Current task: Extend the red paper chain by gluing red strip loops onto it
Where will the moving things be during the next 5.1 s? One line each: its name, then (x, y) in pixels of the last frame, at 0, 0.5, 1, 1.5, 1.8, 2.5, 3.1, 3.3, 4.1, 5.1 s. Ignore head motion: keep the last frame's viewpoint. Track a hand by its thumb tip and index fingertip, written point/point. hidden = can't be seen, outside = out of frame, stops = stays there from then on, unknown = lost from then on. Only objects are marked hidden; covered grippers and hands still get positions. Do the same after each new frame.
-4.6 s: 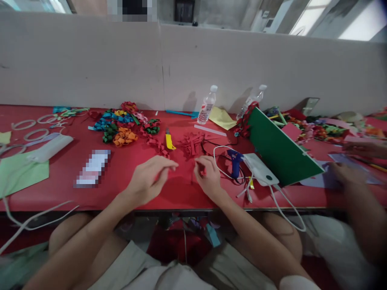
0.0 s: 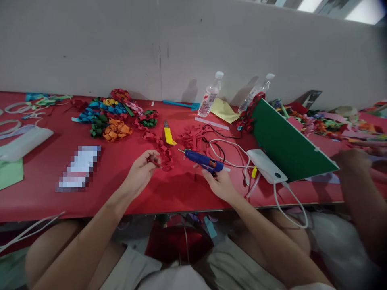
blue hot glue gun: (204, 160) (208, 163) (208, 163) (209, 166) (209, 166) (209, 166) (209, 163) (223, 168) (225, 166) (229, 170)
white cable: (211, 144) (211, 144) (211, 144) (211, 144) (220, 139) (246, 125) (233, 136) (241, 141) (306, 115) (281, 99)
white power bank: (267, 166) (267, 166) (267, 166) (267, 166) (267, 166) (267, 166) (267, 166) (267, 166) (267, 166) (283, 169)
left hand: (157, 166)/(157, 155) (164, 161)/(160, 153) (166, 161)/(163, 158) (165, 161)/(162, 157) (166, 162)/(163, 158) (166, 163)/(163, 159) (246, 161)/(242, 168) (230, 149)/(230, 158) (229, 145)/(227, 154) (234, 145)/(231, 154)
right hand: (202, 169)/(196, 166) (209, 171)/(208, 165) (210, 169)/(210, 167) (245, 157)/(240, 151) unknown

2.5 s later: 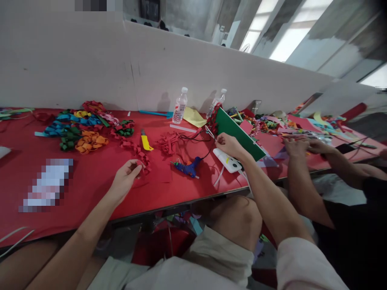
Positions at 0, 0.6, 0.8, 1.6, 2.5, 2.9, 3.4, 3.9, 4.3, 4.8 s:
blue hot glue gun: (187, 169) (181, 163) (193, 165) (193, 163) (195, 165) (195, 165) (195, 165) (195, 165) (195, 165) (192, 167)
white cable: (209, 130) (200, 139) (207, 142) (235, 121) (224, 110) (249, 85) (242, 113) (220, 125) (207, 131) (183, 135)
white power bank: (228, 160) (228, 160) (228, 160) (228, 160) (229, 159) (238, 160) (232, 160) (226, 155) stops
left hand: (143, 167)/(140, 164) (210, 158)/(208, 163) (198, 149)/(199, 157) (197, 147)/(196, 154) (200, 146)/(198, 153) (201, 147)/(199, 154) (201, 147)/(199, 155) (202, 148)/(200, 156) (204, 151)/(202, 156) (205, 154)/(203, 159)
right hand: (216, 144)/(216, 142) (214, 158)/(211, 158) (222, 157)/(221, 157) (245, 134)/(244, 133) (233, 113)/(236, 123) (250, 99)/(240, 102) (245, 100)/(241, 102) unknown

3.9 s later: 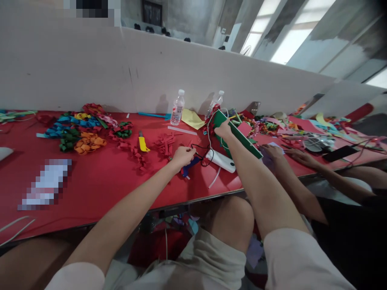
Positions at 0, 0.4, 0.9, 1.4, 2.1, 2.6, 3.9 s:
blue hot glue gun: (188, 167) (188, 167) (186, 168) (185, 167) (184, 167) (192, 162) (195, 177)
white cable: (217, 126) (204, 132) (181, 135) (181, 132) (176, 134) stops
left hand: (197, 149)/(195, 156) (199, 152)/(197, 157) (200, 155)/(198, 160) (200, 157)/(198, 162) (135, 168)/(135, 173) (129, 168)/(136, 157) (149, 179)/(149, 174)

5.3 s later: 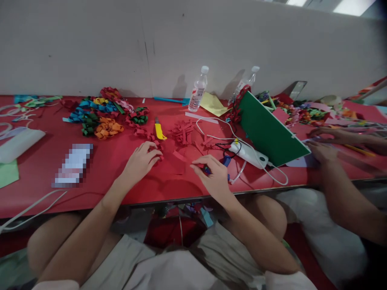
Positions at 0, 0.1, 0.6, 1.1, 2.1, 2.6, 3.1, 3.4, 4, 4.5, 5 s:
blue hot glue gun: (219, 170) (219, 170) (219, 170) (219, 170) (219, 170) (219, 170) (219, 170) (217, 171) (205, 153) (195, 166) (194, 167)
red paper strip: (181, 157) (181, 157) (167, 156) (166, 158) (171, 162) (166, 160) (170, 163) (167, 159) (162, 154) (167, 161) (167, 162)
left hand: (158, 156)/(161, 154) (156, 153)/(161, 152) (155, 154)/(157, 152) (156, 156)/(159, 153) (170, 166)/(168, 162) (166, 164)/(165, 158) (169, 165)/(167, 162) (164, 160)/(164, 156) (159, 157)/(160, 153) (165, 162)/(166, 159) (166, 164)/(168, 161)
right hand: (194, 164)/(194, 164) (194, 163)/(191, 162) (181, 159)/(176, 161) (177, 160)/(175, 160) (176, 159)/(174, 153) (178, 165)/(165, 159) (181, 168)/(173, 164) (232, 169)/(218, 160) (210, 159)/(204, 150) (196, 174)/(197, 177) (195, 175)/(197, 178)

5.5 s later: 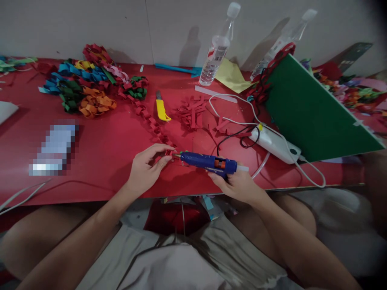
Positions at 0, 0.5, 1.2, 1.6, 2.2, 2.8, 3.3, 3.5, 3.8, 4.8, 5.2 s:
blue hot glue gun: (209, 162) (209, 163) (209, 163) (213, 163) (211, 164) (211, 164) (215, 164) (233, 161) (225, 148) stops
red paper chain: (152, 124) (152, 125) (152, 125) (151, 124) (152, 124) (152, 125) (152, 124) (152, 124) (152, 124) (138, 118) (143, 123)
red paper strip: (172, 153) (172, 153) (172, 154) (173, 154) (173, 155) (173, 155) (175, 155) (176, 154) (176, 153) (161, 151) (162, 153)
left hand: (170, 156)/(172, 150) (171, 157)/(173, 151) (171, 157)/(173, 151) (170, 156)/(173, 150) (172, 157)/(173, 151) (172, 158)/(174, 152) (172, 157)/(174, 152) (171, 155)/(172, 150) (170, 154)/(171, 149) (157, 153)/(160, 148) (159, 156)/(154, 146)
right hand: (209, 173)/(209, 177) (209, 174)/(209, 178) (209, 174)/(209, 178) (210, 174)/(211, 179) (210, 175)/(211, 178) (211, 176)/(211, 180) (214, 175)/(214, 179) (230, 170)/(228, 165) (230, 156)/(230, 156) (171, 158)/(172, 153) (173, 160)/(167, 160)

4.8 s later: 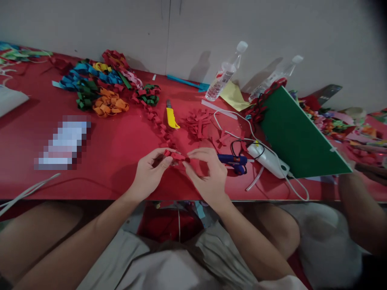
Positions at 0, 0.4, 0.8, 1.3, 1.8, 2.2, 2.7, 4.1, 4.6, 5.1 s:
red paper chain: (158, 125) (162, 129) (166, 130) (167, 131) (167, 132) (166, 131) (165, 129) (156, 123) (151, 120) (165, 127)
red paper strip: (177, 156) (177, 158) (181, 159) (182, 161) (183, 159) (187, 159) (183, 156) (146, 142) (161, 141) (178, 151)
red paper strip: hidden hidden hidden hidden hidden hidden hidden hidden (205, 131) (194, 159)
left hand: (172, 158)/(174, 153) (174, 161)/(168, 151) (175, 163)/(178, 157) (174, 165)/(183, 160) (181, 165)/(179, 158) (184, 166)/(180, 159) (183, 162)/(180, 154) (144, 146)/(149, 138) (164, 142)/(163, 135) (179, 153)/(178, 145)
right hand: (186, 164)/(189, 159) (187, 166)/(183, 165) (186, 168)/(181, 166) (188, 168)/(183, 166) (191, 166)/(187, 166) (188, 165)/(188, 166) (186, 163)/(184, 164) (203, 142)/(200, 139) (212, 132)/(205, 132) (215, 160)/(204, 163)

